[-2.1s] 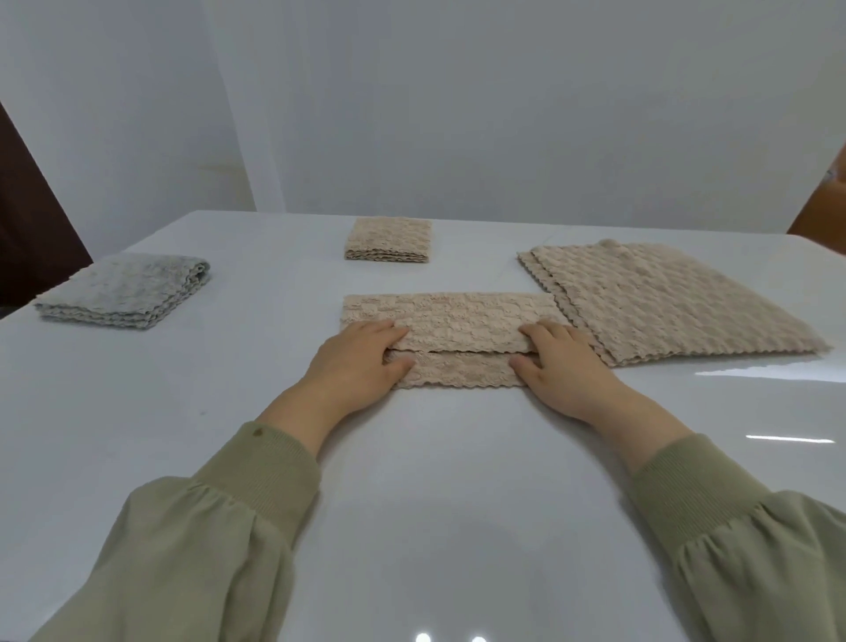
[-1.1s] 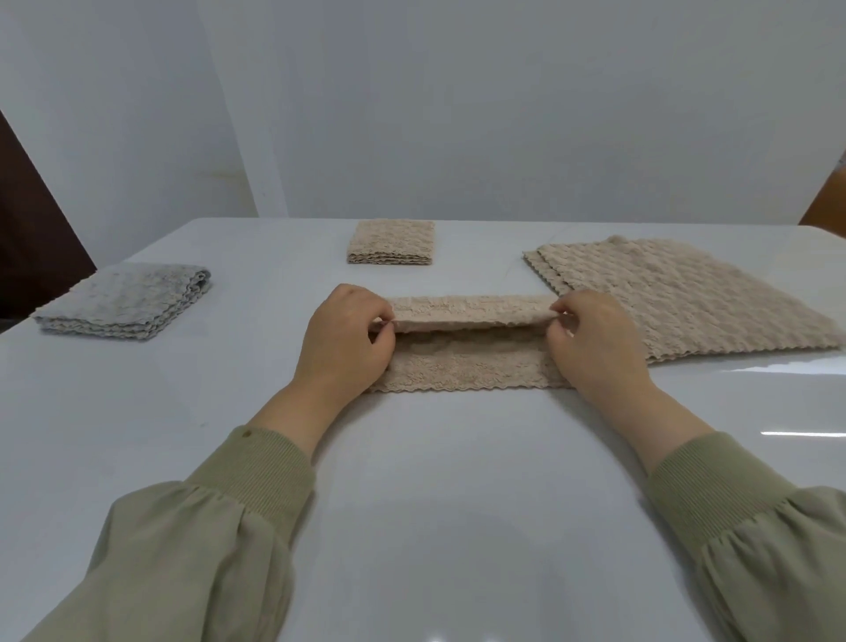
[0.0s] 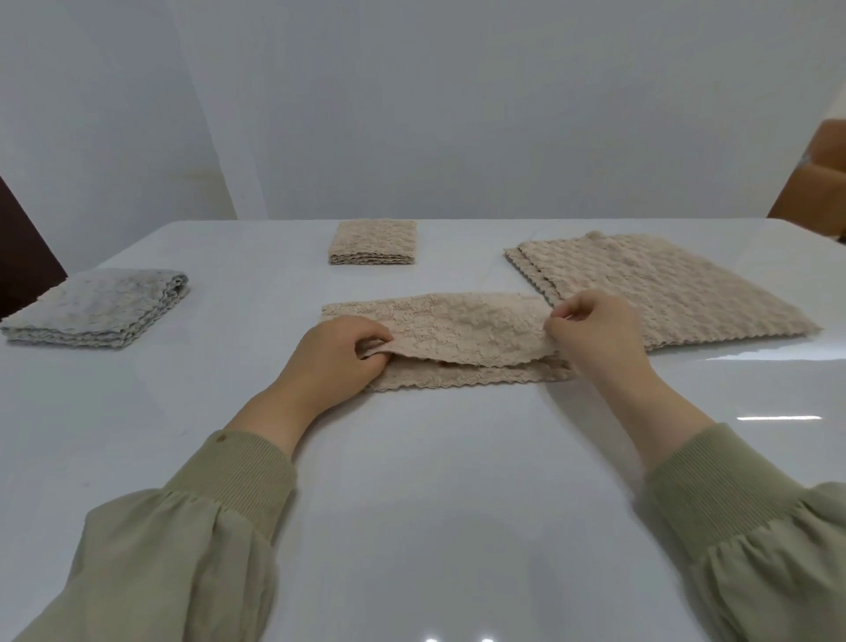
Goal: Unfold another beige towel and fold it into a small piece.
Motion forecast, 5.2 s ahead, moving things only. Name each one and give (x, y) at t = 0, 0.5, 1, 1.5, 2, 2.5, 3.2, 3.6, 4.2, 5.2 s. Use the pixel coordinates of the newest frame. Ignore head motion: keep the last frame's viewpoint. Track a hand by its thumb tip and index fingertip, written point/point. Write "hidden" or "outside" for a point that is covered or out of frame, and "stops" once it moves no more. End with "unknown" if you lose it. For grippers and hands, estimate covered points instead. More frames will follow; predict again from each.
beige textured towel: (452, 339) (456, 344) (456, 348) (455, 349) (452, 347) (450, 347) (444, 351) (443, 352) (438, 352) (437, 359)
left hand: (381, 351)/(393, 332) (368, 363)/(380, 365) (369, 373)/(383, 374) (405, 394)/(398, 387) (388, 391)/(399, 393) (393, 377)/(398, 381) (388, 392)/(398, 392) (390, 394)/(399, 396) (369, 310)/(376, 317) (413, 318)/(398, 289)
right hand: (554, 322)/(548, 318) (572, 342)/(555, 336) (572, 349)/(559, 345) (560, 342)/(597, 370) (559, 343)/(573, 335) (460, 364)/(463, 328) (486, 383)/(490, 385) (493, 381)/(492, 389) (498, 323)/(498, 298) (486, 330)/(501, 303)

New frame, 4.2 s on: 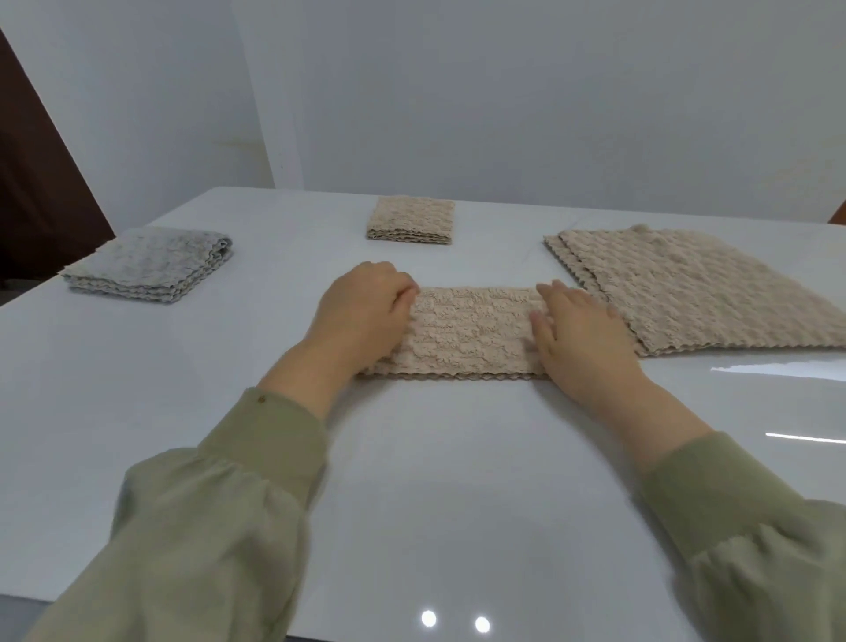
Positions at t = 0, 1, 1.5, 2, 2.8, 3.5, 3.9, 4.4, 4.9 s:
beige textured towel: (473, 332) (470, 340) (457, 350) (452, 351) (452, 405) (458, 386) (475, 384) (476, 331) (475, 334)
left hand: (409, 285)/(414, 292) (451, 296)/(438, 267) (482, 348)/(464, 301) (435, 314)/(410, 291) (458, 310)/(460, 316) (443, 309)/(428, 318) (418, 311)/(413, 313) (401, 262)/(422, 273) (431, 325)/(409, 275)
right hand: (537, 308)/(539, 283) (522, 315)/(538, 290) (535, 301)/(544, 301) (539, 298)/(534, 291) (498, 284)/(472, 256) (514, 306)/(546, 327) (517, 291)/(544, 315) (538, 258)/(515, 267) (515, 332)/(522, 317)

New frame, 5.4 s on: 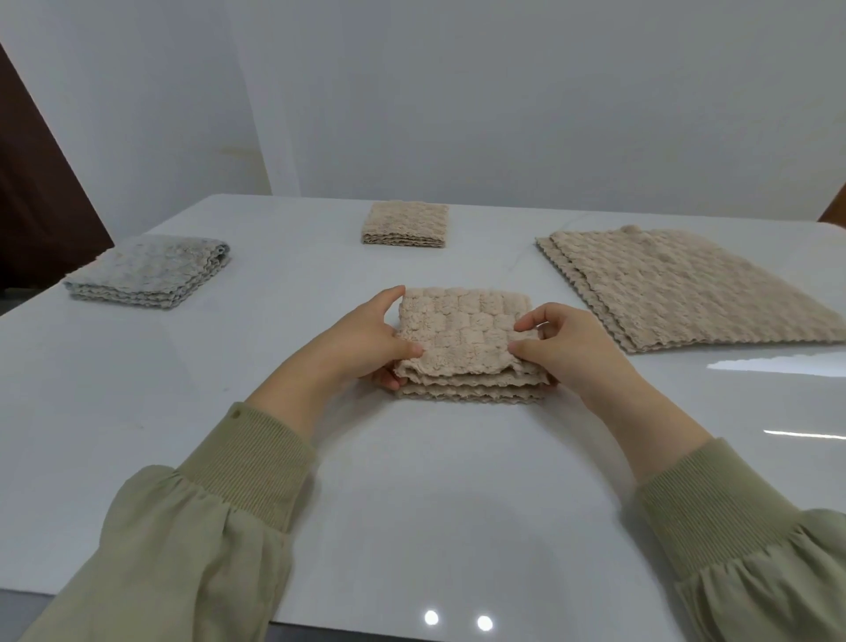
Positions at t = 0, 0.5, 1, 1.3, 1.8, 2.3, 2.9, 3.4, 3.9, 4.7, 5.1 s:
beige textured towel: (467, 340) (478, 345) (477, 345) (475, 347) (474, 344) (469, 345) (450, 346) (468, 348) (476, 350) (480, 348) (467, 326)
left hand: (422, 347)/(410, 282) (464, 333)/(467, 294) (465, 346)/(466, 304) (464, 356)/(465, 310) (441, 395)/(438, 368) (435, 391)/(427, 389) (410, 278)/(409, 291) (426, 280)/(424, 260) (472, 330)/(464, 290) (476, 371)/(498, 335) (419, 264)/(419, 285)
right hand: (505, 344)/(513, 332) (504, 354)/(510, 346) (507, 361)/(502, 361) (515, 377)/(496, 380) (513, 380)/(501, 377) (508, 364)/(501, 379) (449, 328)/(463, 292) (518, 283)/(507, 277) (511, 324)/(503, 291) (526, 293)/(512, 294) (521, 304)/(502, 274)

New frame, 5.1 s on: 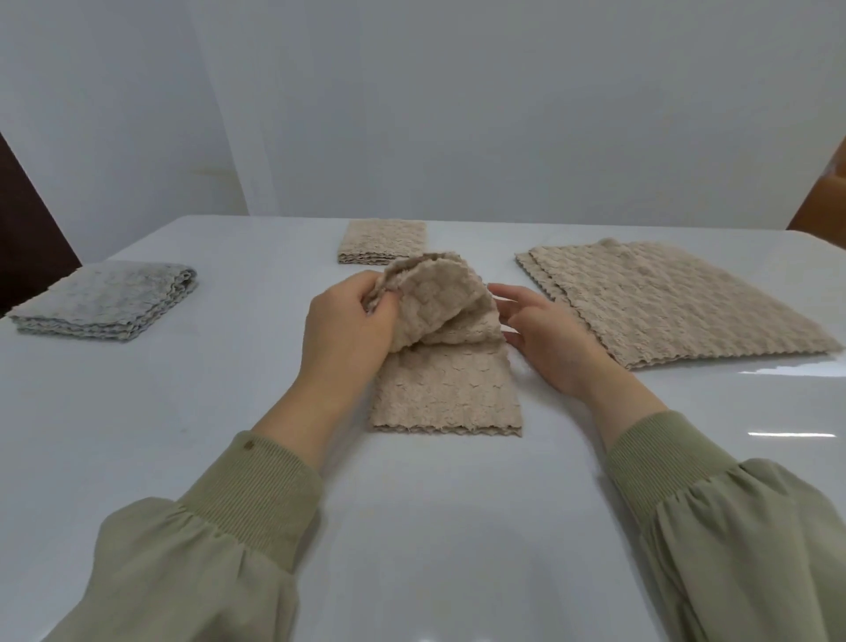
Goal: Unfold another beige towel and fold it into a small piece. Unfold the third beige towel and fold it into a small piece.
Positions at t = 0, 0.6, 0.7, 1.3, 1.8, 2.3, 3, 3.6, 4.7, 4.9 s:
beige textured towel: (444, 351) (448, 358) (448, 361) (459, 370) (459, 369) (438, 372) (437, 372) (435, 373) (304, 450) (310, 451)
left hand: (389, 287)/(391, 311) (411, 295)/(419, 302) (416, 302)/(422, 310) (448, 379)/(446, 375) (475, 394)/(468, 394) (390, 313)/(389, 312) (407, 304)/(407, 309) (427, 327)/(439, 299) (282, 402)/(287, 367) (281, 404)/(285, 368)
right hand: (499, 325)/(479, 294) (461, 323)/(475, 334) (463, 328)/(480, 339) (515, 319)/(496, 311) (513, 317)/(496, 314) (471, 316)/(466, 290) (457, 336)/(472, 327) (446, 349)/(459, 319) (329, 419)/(360, 374) (330, 418)/(359, 373)

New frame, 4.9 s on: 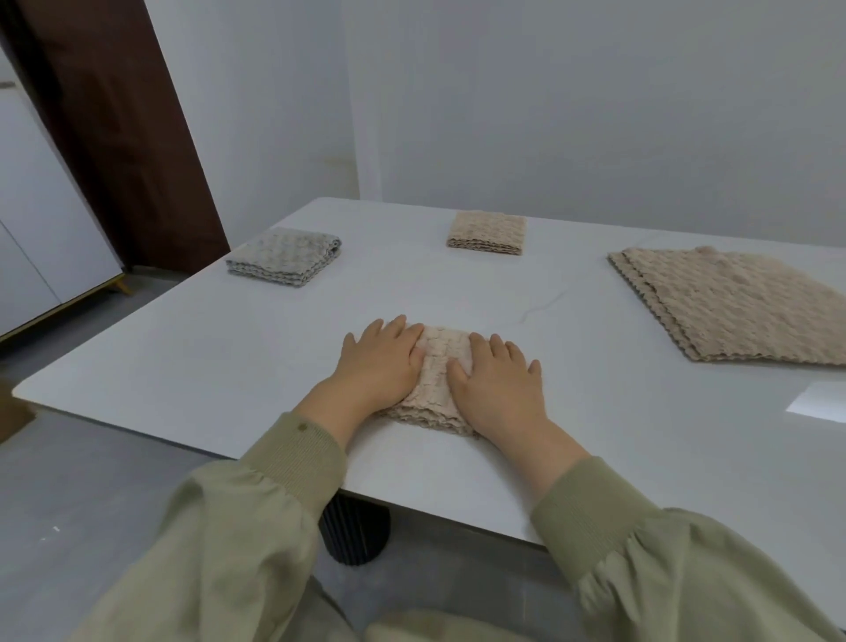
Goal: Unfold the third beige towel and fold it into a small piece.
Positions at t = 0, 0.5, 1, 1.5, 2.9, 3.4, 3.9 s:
beige textured towel: (438, 377) (414, 370) stops
beige textured towel: (743, 304) (743, 304) (763, 304) (702, 316) (749, 300) (810, 374) outside
stack of beige and gray towels: hidden hidden (794, 268) outside outside outside outside
left hand: (420, 341)/(418, 318) (564, 336)/(560, 303) (738, 333)/(710, 309) (701, 323)/(669, 329) (752, 277)/(789, 299) (740, 340)/(717, 308) (656, 346)/(637, 317)
right hand: (455, 356)/(474, 330) (649, 315)/(652, 306) (822, 325)/(828, 321) (749, 348)/(728, 325) outside (821, 377)/(806, 366) (837, 357)/(823, 336)

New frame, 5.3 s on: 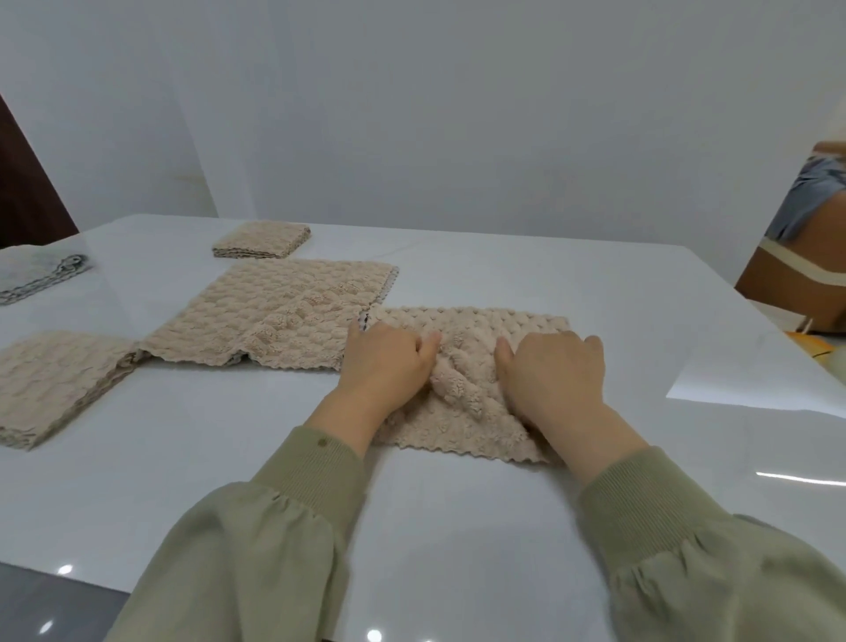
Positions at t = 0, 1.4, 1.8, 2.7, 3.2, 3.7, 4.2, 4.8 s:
beige textured towel: (469, 380) (504, 374) (486, 378) (491, 380) (489, 384) (491, 380) (486, 339) (487, 362)
left hand: (432, 326)/(410, 374) (445, 360)/(414, 385) (418, 316)/(416, 330) (403, 329)/(418, 269) (440, 313)/(424, 279) (398, 296)/(410, 286) (393, 274)/(402, 268) (394, 351)/(415, 345)
right hand: (504, 333)/(532, 375) (454, 391)/(471, 345) (499, 324)/(509, 336) (568, 321)/(566, 275) (545, 288)/(554, 301) (574, 310)/(564, 315) (558, 272)/(546, 283) (593, 346)/(574, 348)

